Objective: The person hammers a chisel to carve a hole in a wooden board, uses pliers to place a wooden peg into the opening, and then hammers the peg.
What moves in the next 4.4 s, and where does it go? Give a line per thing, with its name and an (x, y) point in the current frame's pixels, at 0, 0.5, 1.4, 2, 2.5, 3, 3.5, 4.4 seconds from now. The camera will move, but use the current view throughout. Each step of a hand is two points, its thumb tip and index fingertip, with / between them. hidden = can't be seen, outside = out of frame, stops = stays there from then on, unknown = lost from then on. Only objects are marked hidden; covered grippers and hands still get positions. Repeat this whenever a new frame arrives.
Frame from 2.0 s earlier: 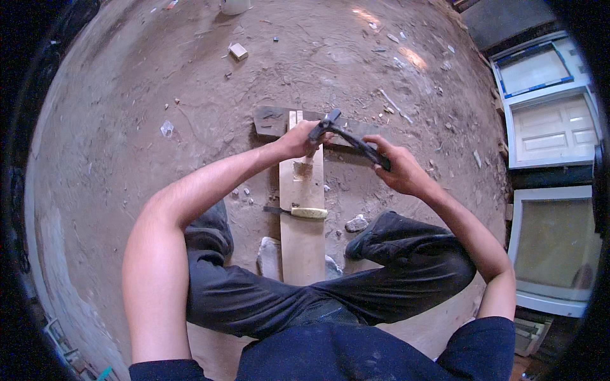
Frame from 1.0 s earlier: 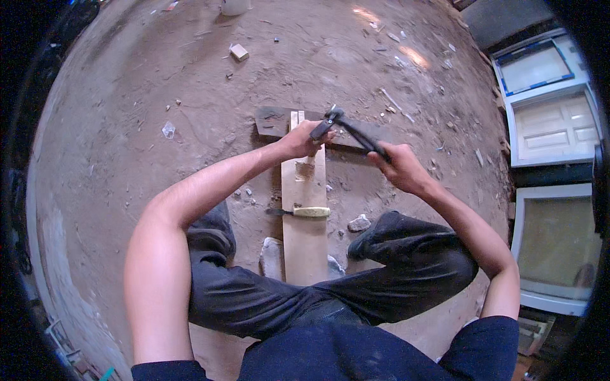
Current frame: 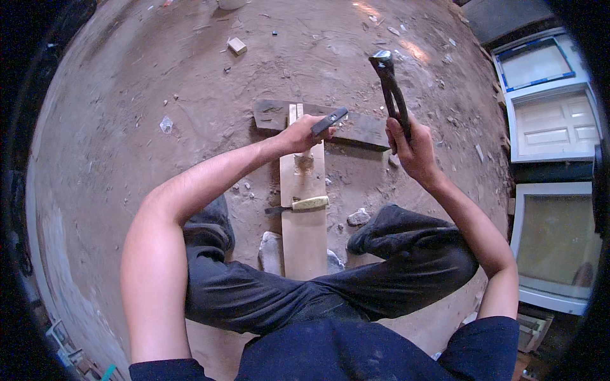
hammer with wooden handle: (323, 129) (323, 125) (318, 121) (324, 131) (320, 128) (314, 131) (310, 123) (310, 117)
long black pincer pliers: (393, 95) (386, 106) (366, 104) (374, 103) (358, 121) (349, 130) (348, 131) (360, 96)
left hand: (337, 134)/(332, 133) (337, 129)/(331, 131) (330, 126)/(327, 126) (335, 133)/(330, 135) (332, 132)/(331, 128) (330, 131)/(330, 130) (322, 124)/(322, 126) (322, 115)/(319, 121)
right hand: (389, 127)/(392, 130) (384, 136)/(387, 134) (375, 128)/(379, 128) (380, 127)/(384, 128) (370, 138)/(375, 139) (370, 147)/(376, 148) (361, 150)/(365, 147) (367, 121)/(373, 124)

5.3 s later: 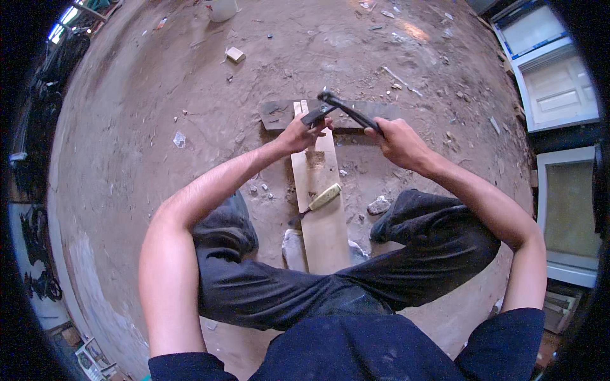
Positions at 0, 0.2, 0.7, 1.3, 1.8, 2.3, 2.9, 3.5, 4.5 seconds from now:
hammer with wooden handle: (316, 121) (321, 118) (315, 119) (310, 116) (306, 116) (324, 124) (331, 116) (327, 127) (314, 143)
long black pincer pliers: (353, 113) (385, 81) (384, 87) (382, 108) (377, 118) (382, 115) stops
left hand: (330, 122)/(332, 122) (334, 121)/(335, 120) (327, 119)/(328, 121) (320, 117)/(319, 120) (318, 118)/(317, 121) (319, 97)/(329, 113) (312, 127)/(304, 91) (310, 117)/(313, 101) (307, 89)/(318, 106)
right hand: (373, 129)/(378, 127) (383, 113)/(387, 112) (396, 105)/(403, 108) (386, 124)/(395, 114) (386, 137)/(382, 117) (330, 119)/(313, 122) (338, 131)/(343, 131) (339, 140)/(343, 138) (324, 161)/(336, 166)

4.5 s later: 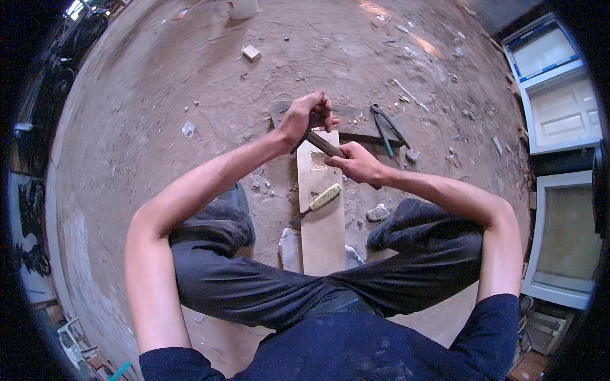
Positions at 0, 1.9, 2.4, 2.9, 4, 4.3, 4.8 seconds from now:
hammer with wooden handle: (320, 143) (350, 135) (356, 134) (342, 137) (336, 136) stops
chisel with yellow-green handle: (319, 202) (329, 168) (327, 145) (326, 142) (310, 158) (307, 162) (305, 172)
left hand: (318, 90)/(327, 108) (343, 171)/(341, 169) (340, 149)/(339, 140) (334, 148)/(334, 141) (325, 170)/(319, 162) (323, 173)/(316, 165) (316, 184)/(315, 173)
right hand: (328, 161)/(339, 168) (351, 138)/(364, 141) (360, 140)/(371, 140) (349, 146)/(350, 135) (348, 147)/(349, 140) stops

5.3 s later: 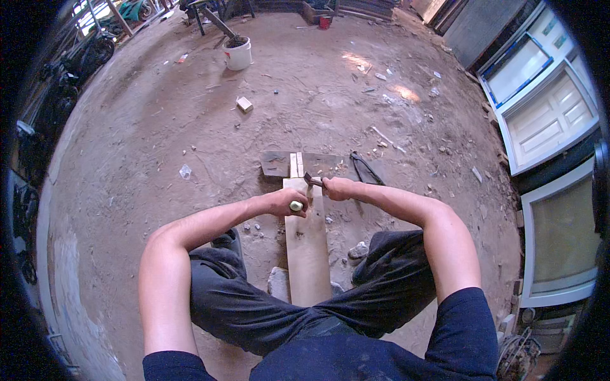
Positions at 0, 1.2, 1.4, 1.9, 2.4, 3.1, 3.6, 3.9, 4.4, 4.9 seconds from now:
hammer with wooden handle: (316, 183) (321, 183) (332, 182) (343, 146) (357, 151) (346, 151) (345, 151) (343, 154) stops
chisel with yellow-green handle: (296, 206) (300, 200) (306, 200) (308, 186) (306, 177) (310, 182) (309, 185) stops
left hand: (305, 217)/(303, 210) (305, 210)/(308, 205) (306, 209)/(309, 203) (315, 194)/(314, 185) (311, 187)/(311, 178) (316, 191)/(316, 185) (314, 194)/(315, 187) (313, 192)/(314, 186) (309, 193)/(311, 187) (308, 193)/(310, 185)
right hand: (327, 190)/(328, 185) (330, 194)/(332, 187) (331, 190)/(337, 186) (337, 157)/(348, 166) (350, 160)/(361, 169) (343, 162)/(350, 164) (343, 163)/(348, 164) (341, 165)/(351, 167) stops

